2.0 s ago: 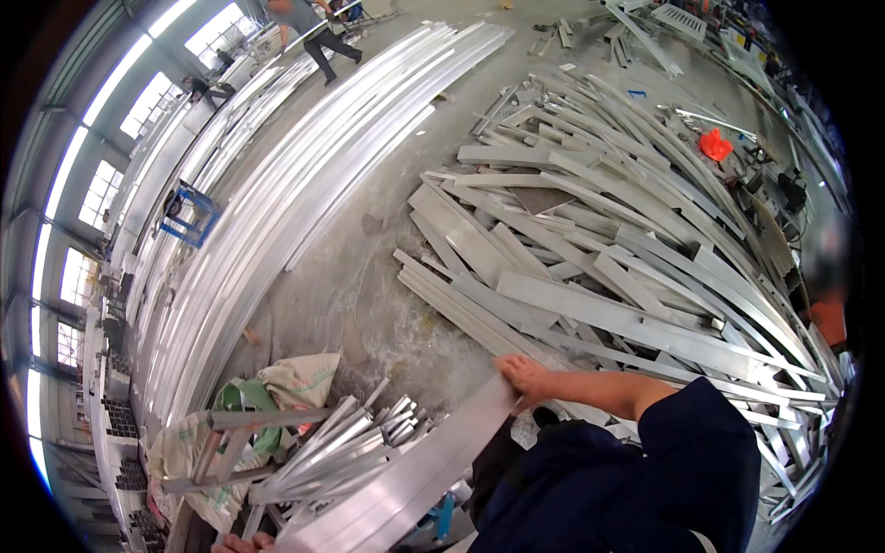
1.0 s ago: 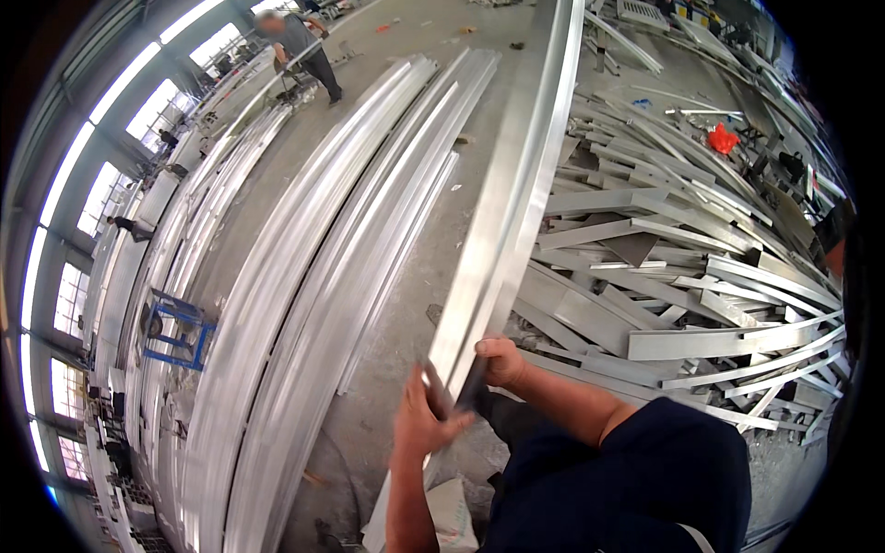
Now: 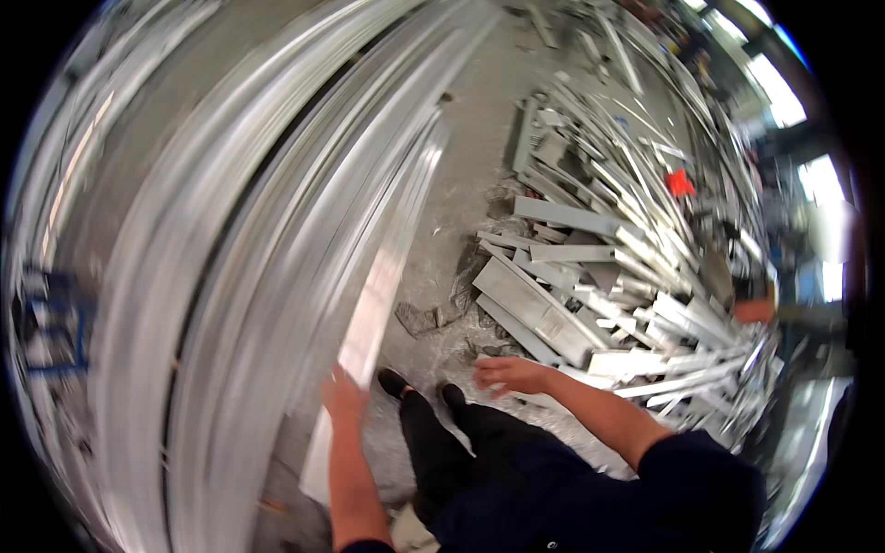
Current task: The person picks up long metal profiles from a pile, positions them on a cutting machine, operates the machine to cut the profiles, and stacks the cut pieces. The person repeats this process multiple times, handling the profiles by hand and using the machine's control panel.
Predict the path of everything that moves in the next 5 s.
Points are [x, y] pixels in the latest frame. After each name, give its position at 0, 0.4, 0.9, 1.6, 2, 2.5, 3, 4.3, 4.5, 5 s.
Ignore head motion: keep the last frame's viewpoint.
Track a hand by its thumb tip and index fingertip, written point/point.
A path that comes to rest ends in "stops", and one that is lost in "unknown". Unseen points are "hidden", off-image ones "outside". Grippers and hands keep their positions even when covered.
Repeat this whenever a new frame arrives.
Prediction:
short bundle of aluminium profiles: [371, 315] [399, 186] [399, 186] [399, 186] [399, 186] [399, 186] [399, 186] hidden hidden hidden
left hand: [366, 393]/[335, 364] [394, 421]/[380, 421] [366, 371]/[369, 379] [388, 230]/[378, 230] [371, 192]/[361, 199] [439, 119]/[428, 123] [417, 126]/[405, 132] [446, 99]/[439, 103] [444, 89]/[435, 96] [480, 54]/[473, 60]
right hand: [492, 374]/[480, 362] [572, 414]/[571, 415] [536, 302]/[532, 301] [539, 305]/[534, 309] [535, 265]/[530, 273] [543, 203]/[539, 210] [542, 217]/[537, 225] [556, 168]/[552, 176] [562, 156]/[559, 164] [563, 104]/[561, 111]

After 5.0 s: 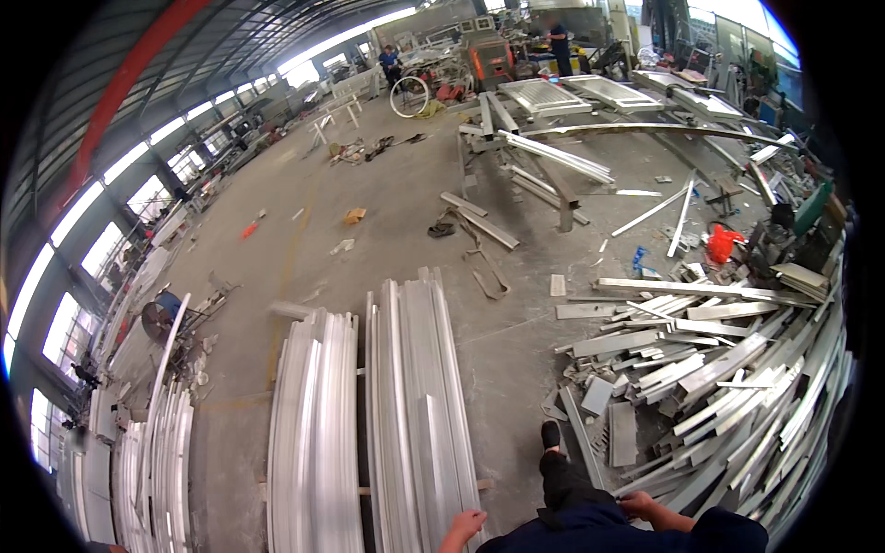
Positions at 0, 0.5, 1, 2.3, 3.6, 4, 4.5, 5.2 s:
long bundle of aluminium profiles: hidden hidden hidden hidden hidden [119, 296] [119, 296] [190, 338]
left hand: [485, 514]/[483, 519] [473, 400]/[471, 408] [440, 321]/[442, 335] [401, 228]/[404, 237] [416, 235]/[421, 235] [375, 248]/[379, 248] [350, 250]/[355, 252] [358, 218]/[364, 221]
right hand: [618, 506]/[619, 508] [598, 375]/[598, 377] [544, 281]/[547, 285] [470, 203]/[470, 203] [329, 234]/[332, 236] [268, 271]/[278, 270] [185, 269]/[183, 287] [216, 301]/[201, 307]

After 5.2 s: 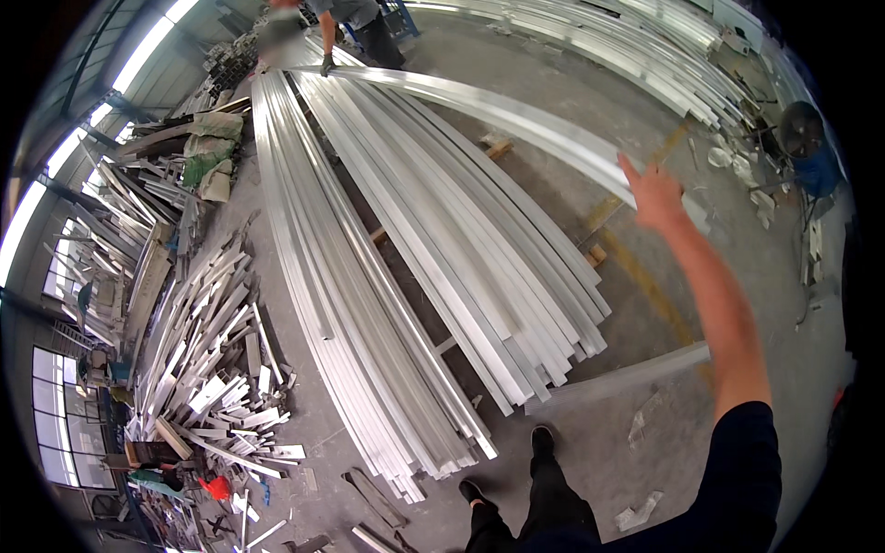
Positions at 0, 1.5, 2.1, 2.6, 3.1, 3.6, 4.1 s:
long bundle of aluminium profiles: [463, 100] [342, 390] [344, 390] [341, 348] [272, 346] [214, 426] [200, 441]
long aluminium square tube: [371, 256] [429, 344] [417, 342] [384, 317] [368, 254] stops
left hand: outside [390, 467]/[393, 453] [392, 471]/[395, 457] [402, 483]/[407, 472] [382, 540]/[403, 534] [287, 552]/[312, 537] [231, 546]/[254, 535]
right hand: [637, 214]/[626, 156] [486, 450]/[498, 438] [473, 443]/[476, 430] [461, 451]/[466, 446] outside/[437, 541] outside [264, 535]/[274, 538]

